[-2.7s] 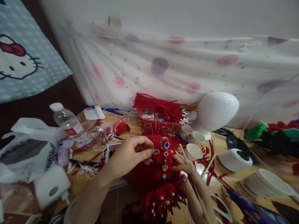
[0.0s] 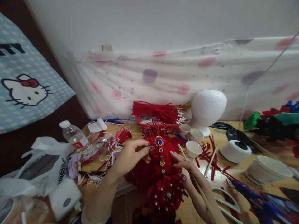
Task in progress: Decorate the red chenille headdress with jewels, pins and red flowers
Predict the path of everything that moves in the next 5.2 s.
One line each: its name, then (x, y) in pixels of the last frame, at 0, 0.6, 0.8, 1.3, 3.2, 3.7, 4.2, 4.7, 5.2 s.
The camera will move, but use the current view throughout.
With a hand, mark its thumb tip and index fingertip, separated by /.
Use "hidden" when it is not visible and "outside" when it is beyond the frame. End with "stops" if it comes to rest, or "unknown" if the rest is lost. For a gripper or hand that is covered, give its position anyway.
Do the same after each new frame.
long wooden stick: (195, 181) (195, 182) (195, 181) (195, 180) (190, 215) stops
green-headed pins: hidden hidden hidden hidden (196, 181) (196, 173) (197, 162) (186, 139) (183, 137)
left hand: (155, 148)/(153, 151) (148, 137)/(151, 140) (149, 137)/(154, 140) (148, 135)/(152, 138) (122, 177)/(121, 168) (137, 180)/(137, 175) (144, 166)/(144, 159) (149, 167)/(153, 164) (151, 166)/(157, 163)
right hand: (178, 173)/(173, 170) (179, 173)/(173, 169) (179, 173)/(173, 169) (179, 173)/(174, 170) (199, 192)/(203, 205) (198, 192)/(201, 205) (205, 160)/(201, 164) (179, 151)/(178, 157) (177, 151)/(176, 156)

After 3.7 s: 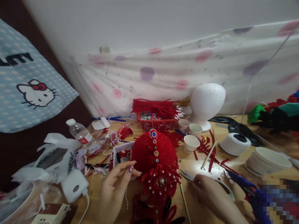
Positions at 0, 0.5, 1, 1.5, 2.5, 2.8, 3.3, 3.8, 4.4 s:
green-headed pins: (190, 164) (187, 151) (179, 132) (176, 129) (175, 131) (174, 132) (175, 132) (175, 135) (175, 136)
left hand: (132, 167)/(133, 164) (139, 156)/(139, 150) (145, 157)/(148, 155) (147, 157)/(152, 153) (141, 167)/(151, 161) (141, 169)/(151, 162) (142, 170)/(151, 162) (143, 169)/(150, 163) (142, 171)/(148, 165)
right hand: (194, 182)/(197, 194) (194, 149)/(191, 153) (172, 143)/(171, 148) (170, 142)/(169, 147) (170, 144)/(170, 149) (169, 145)/(170, 149) (170, 144)/(170, 149) (171, 144)/(172, 149) (171, 147)/(171, 149)

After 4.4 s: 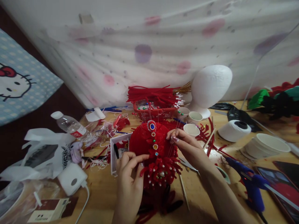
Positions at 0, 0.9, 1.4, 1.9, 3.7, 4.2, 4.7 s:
green-headed pins: (177, 126) (206, 137) (218, 140) hidden (204, 159) (180, 193) outside
left hand: (141, 163)/(147, 157) (102, 176)/(98, 173) (92, 184)/(90, 189) (124, 142)/(128, 136) (168, 208)/(171, 205) unknown
right hand: (172, 138)/(172, 140) (193, 145)/(194, 146) (207, 146)/(208, 153) unknown

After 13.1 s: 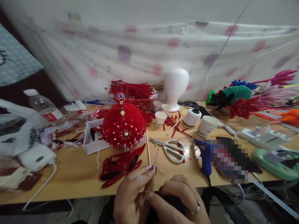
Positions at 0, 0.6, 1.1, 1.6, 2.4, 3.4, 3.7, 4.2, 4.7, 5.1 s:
green-headed pins: (156, 159) (153, 165) (165, 97) (149, 96) (144, 93) (137, 92) stops
left hand: (148, 180)/(150, 172) (145, 181)/(150, 174) (97, 100)/(86, 91) (128, 94)/(120, 90) (129, 98)/(122, 90) (129, 95)/(124, 92) (129, 95)/(124, 92) (128, 97)/(125, 93) (129, 101)/(126, 94) (131, 100)/(126, 94)

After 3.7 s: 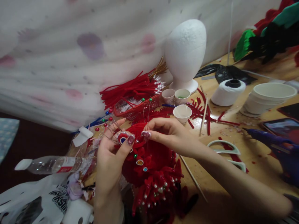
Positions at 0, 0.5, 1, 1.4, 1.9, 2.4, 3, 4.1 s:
green-headed pins: (146, 118) (146, 120) (143, 117) (143, 118) (146, 117) (144, 119) (146, 121) (138, 123)
left hand: (134, 133)/(123, 121) (134, 136)/(124, 122) (139, 139)/(127, 124) (142, 138)/(128, 124) (140, 138)/(127, 124) (141, 138)/(129, 125) (140, 138)/(130, 124) (136, 137)/(133, 125)
right hand: (142, 135)/(145, 138) (147, 146)/(148, 142) (145, 147)/(145, 142) (146, 148)/(146, 142) (146, 149)/(147, 141) (142, 148)/(146, 139) (142, 154)/(147, 143) (140, 145)/(141, 143)

